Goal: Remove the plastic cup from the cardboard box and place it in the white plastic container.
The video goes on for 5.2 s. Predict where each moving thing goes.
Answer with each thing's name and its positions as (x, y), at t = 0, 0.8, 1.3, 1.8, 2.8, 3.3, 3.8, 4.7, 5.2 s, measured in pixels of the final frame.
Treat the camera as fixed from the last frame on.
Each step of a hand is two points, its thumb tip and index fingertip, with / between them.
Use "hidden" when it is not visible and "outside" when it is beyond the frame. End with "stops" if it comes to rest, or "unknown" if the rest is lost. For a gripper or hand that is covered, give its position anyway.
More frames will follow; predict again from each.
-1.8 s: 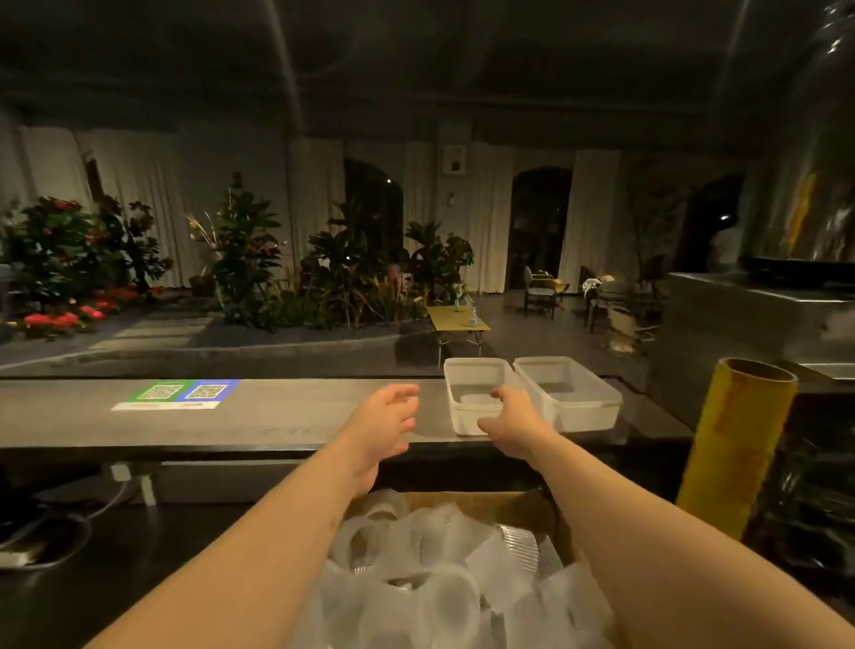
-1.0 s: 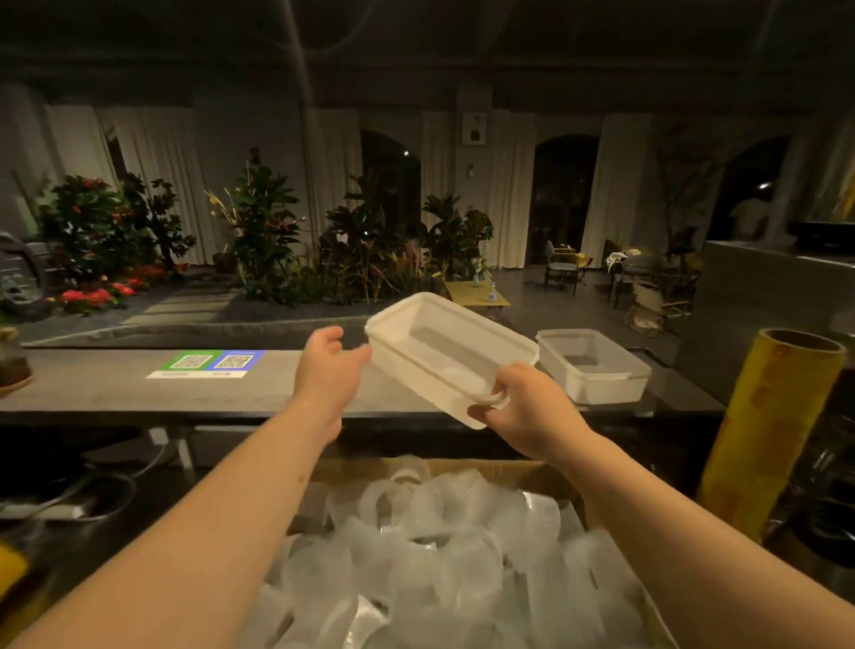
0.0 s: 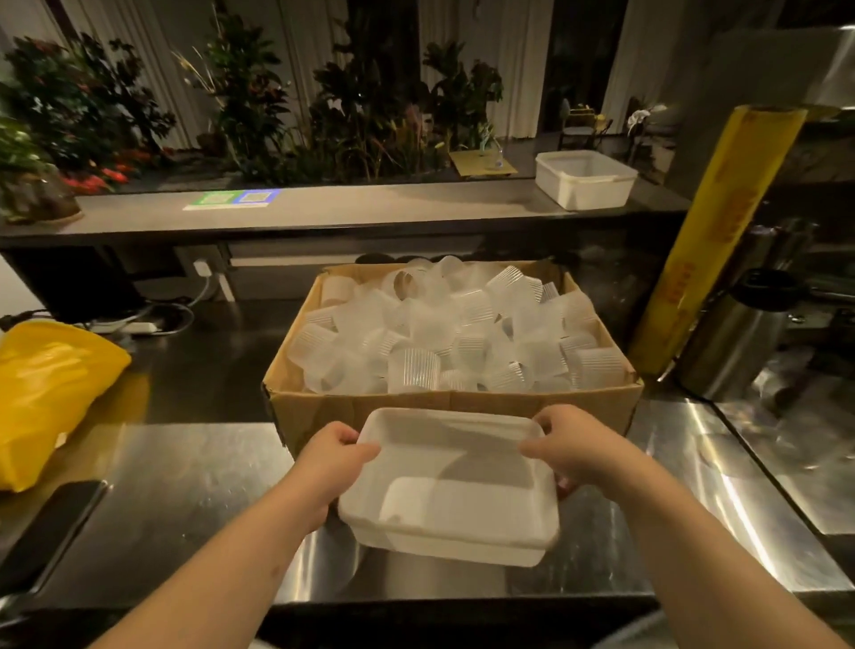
white plastic container: (452, 484) (431, 449) stops
stack of translucent ribbed plastic cups: hidden (414, 372) (413, 363) (406, 343) (384, 344) (396, 331) (399, 339) (399, 342) (404, 354)
left hand: (381, 440)/(369, 444) (405, 451)/(391, 461) (438, 358)/(407, 331) (422, 356)/(390, 314) (389, 326)/(384, 316) (382, 316)/(381, 313) (396, 325)/(381, 318) (391, 323)/(387, 321) (400, 328)/(398, 328)
right hand: (517, 445)/(524, 430) (495, 462)/(498, 452) (443, 364)/(476, 314) (466, 329)/(489, 294) (424, 364)/(423, 328) (418, 322)/(424, 330) (422, 346)/(429, 351) (432, 327)/(438, 334) (485, 309)/(490, 296)

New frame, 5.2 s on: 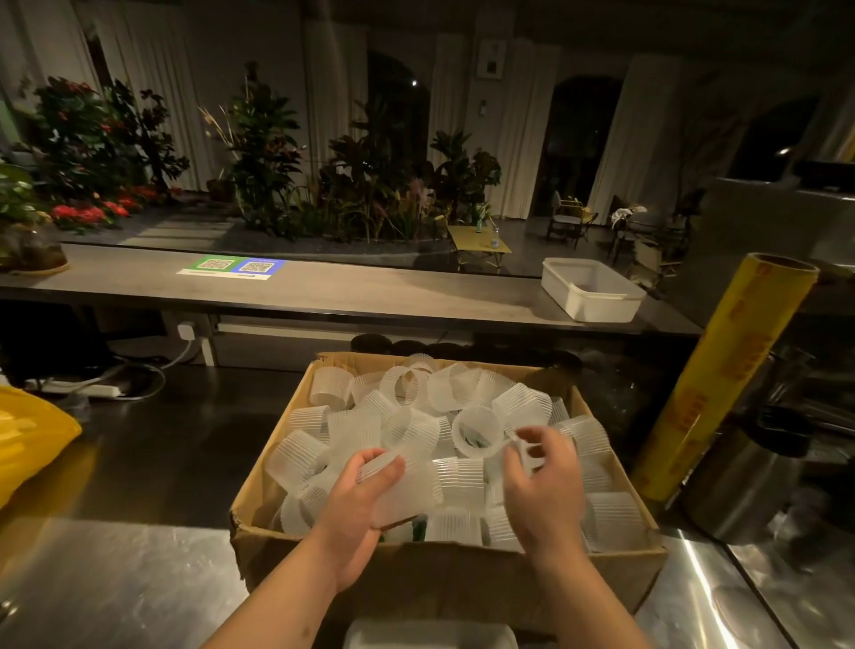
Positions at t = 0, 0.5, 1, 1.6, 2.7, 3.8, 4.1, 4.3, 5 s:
stack of translucent ribbed plastic cups: (405, 490) (405, 487) (413, 486) (407, 488) (404, 482) (416, 472) (418, 469) (408, 478) (402, 471)
left hand: (405, 463)/(399, 452) (406, 463)/(401, 453) (414, 465)/(404, 452) (412, 466)/(405, 456) (398, 464)/(400, 456) (402, 464)/(389, 448) (411, 470)/(394, 451) (409, 469)/(393, 451) (390, 460)/(382, 446)
right hand: (500, 443)/(507, 430) (492, 461)/(520, 419) (430, 496)/(428, 421) (519, 422)/(527, 414) (494, 443)/(479, 421) (475, 461)/(489, 466) (456, 474)/(468, 453) (428, 488)/(436, 451) (485, 451)/(483, 438)

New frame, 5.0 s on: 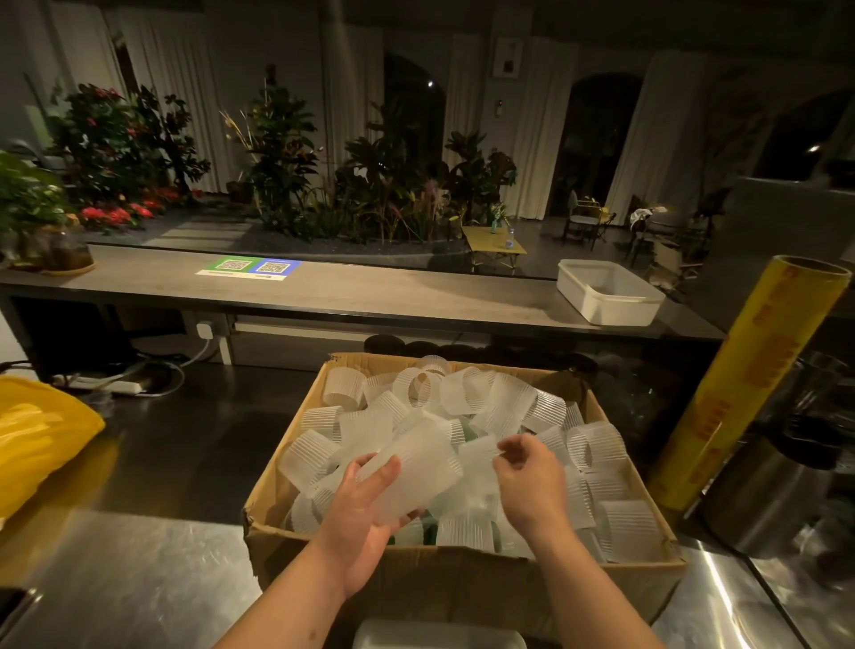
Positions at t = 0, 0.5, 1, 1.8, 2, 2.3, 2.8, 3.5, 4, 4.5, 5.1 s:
stack of translucent ribbed plastic cups: (413, 474) (417, 471) (400, 462) (421, 468) (419, 470) (421, 471) (427, 472) (423, 472) (426, 473) (433, 473) (425, 471)
left hand: (401, 463)/(394, 448) (405, 461)/(391, 444) (383, 452)/(382, 440) (407, 471)/(397, 451) (406, 467)/(397, 451) (404, 468)/(400, 450) (419, 469)/(403, 455) (407, 473)/(401, 455) (407, 474)/(403, 454) (415, 475)/(406, 454) (408, 472)/(404, 456)
right hand: (498, 455)/(495, 442) (476, 468)/(452, 442) (449, 487)/(459, 480) (459, 438)/(453, 407) (456, 452)/(458, 414) (558, 484)/(574, 482) (462, 453)/(464, 446) (516, 498)/(531, 456) (535, 473)/(557, 434) (520, 421)/(494, 430) (537, 440)/(539, 437)

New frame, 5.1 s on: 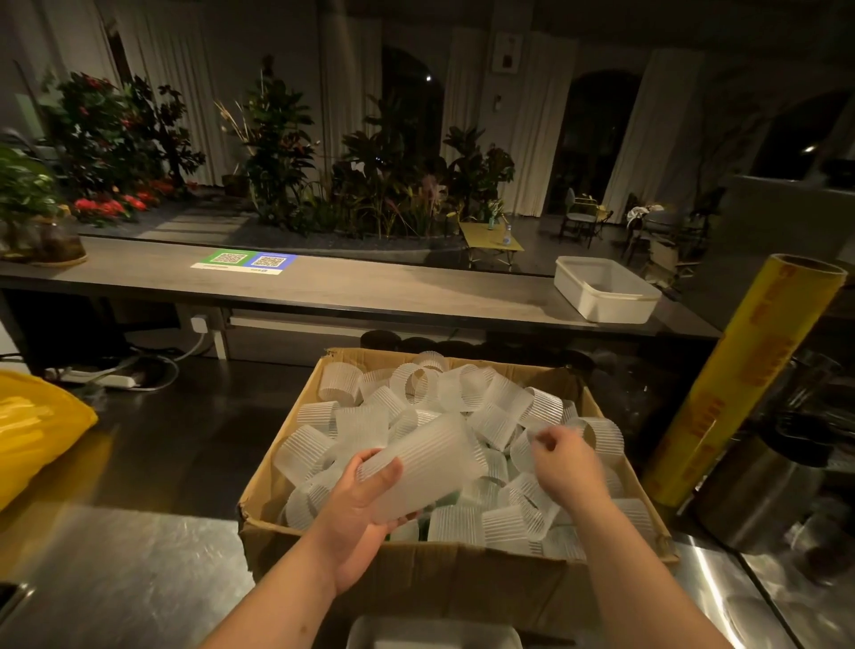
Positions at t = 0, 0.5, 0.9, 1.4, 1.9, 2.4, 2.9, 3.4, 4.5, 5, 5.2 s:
stack of translucent ribbed plastic cups: (421, 467) (424, 466) (423, 468) (423, 467) (436, 472) (426, 464) (438, 464) (429, 469) (442, 467) (431, 466) (431, 467)
right hand: (533, 436)/(534, 434) (498, 475)/(501, 454) (549, 435)/(543, 406) (554, 430)/(546, 411) (484, 449)/(468, 433) (498, 507)/(522, 526) (494, 424)/(497, 403) (541, 438)/(558, 419) (489, 433)/(500, 394) (533, 472)/(523, 444) (522, 457)/(521, 454)

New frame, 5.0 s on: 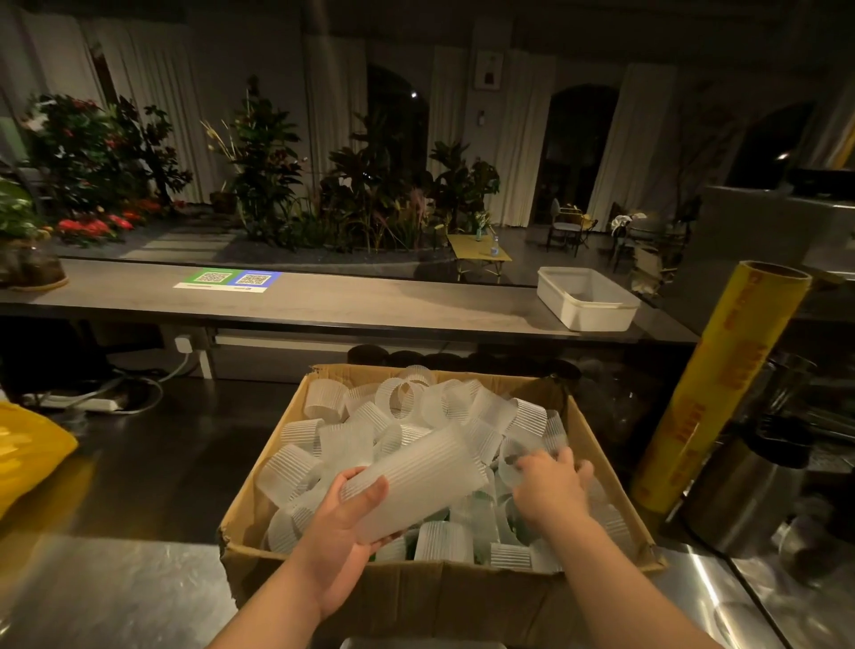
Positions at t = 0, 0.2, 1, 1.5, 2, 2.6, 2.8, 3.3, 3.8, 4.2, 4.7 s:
stack of translucent ribbed plastic cups: (414, 482) (414, 483) (425, 483) (425, 482) (435, 475) (428, 488) (426, 487) (428, 488) (427, 486) (436, 476) (432, 488)
left hand: (390, 484)/(383, 468) (390, 485)/(381, 467) (399, 488)/(387, 467) (395, 488)/(388, 467) (402, 489)/(388, 466) (403, 488)/(389, 465) (401, 492)/(388, 468) (402, 492)/(390, 468) (401, 488)/(388, 466) (398, 486)/(384, 465) (407, 493)/(388, 465)
right hand: (519, 484)/(509, 456) (507, 469)/(506, 466) (486, 464)/(489, 470) (568, 516)/(582, 512) (495, 449)/(508, 403) (490, 453)/(480, 415) (555, 463)/(572, 440) (555, 503)/(564, 471) (536, 451)/(550, 427) (514, 457)/(523, 411) (480, 447)/(479, 405)

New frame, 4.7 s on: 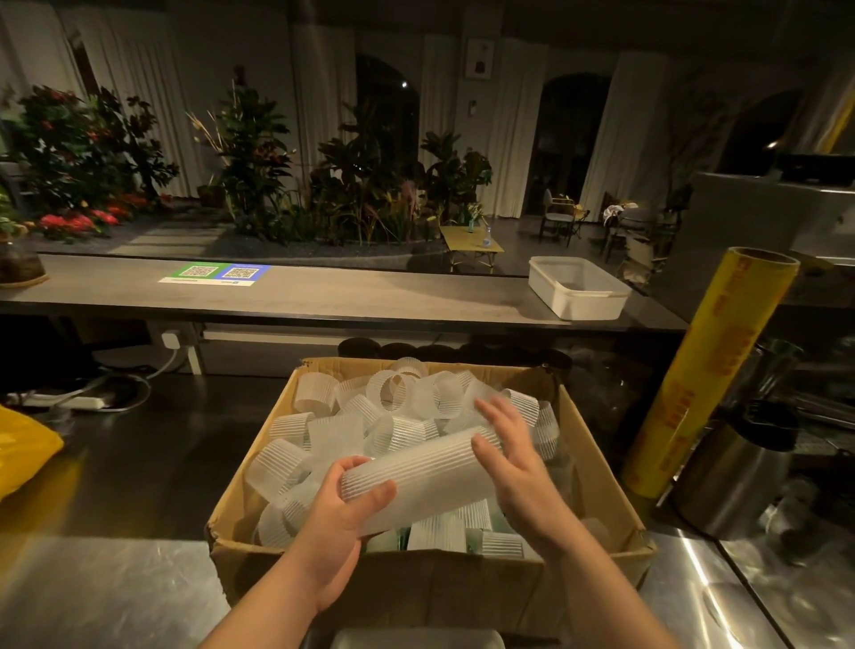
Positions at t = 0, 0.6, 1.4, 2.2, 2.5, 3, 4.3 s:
stack of translucent ribbed plastic cups: (422, 479) (409, 463) (409, 462) (428, 475) (409, 464) (387, 454) (409, 457)
left hand: (398, 485)/(378, 457) (371, 470)/(367, 453) (371, 471)/(367, 454) (384, 480)/(377, 460) (369, 470)/(362, 453) (351, 467)/(346, 451) (360, 473)/(356, 455)
right hand: (470, 438)/(470, 396) (437, 532)/(431, 499) (409, 502)/(419, 464) (471, 404)/(459, 389) (501, 380)/(478, 382) (438, 401)/(429, 403) (478, 403)/(482, 411)

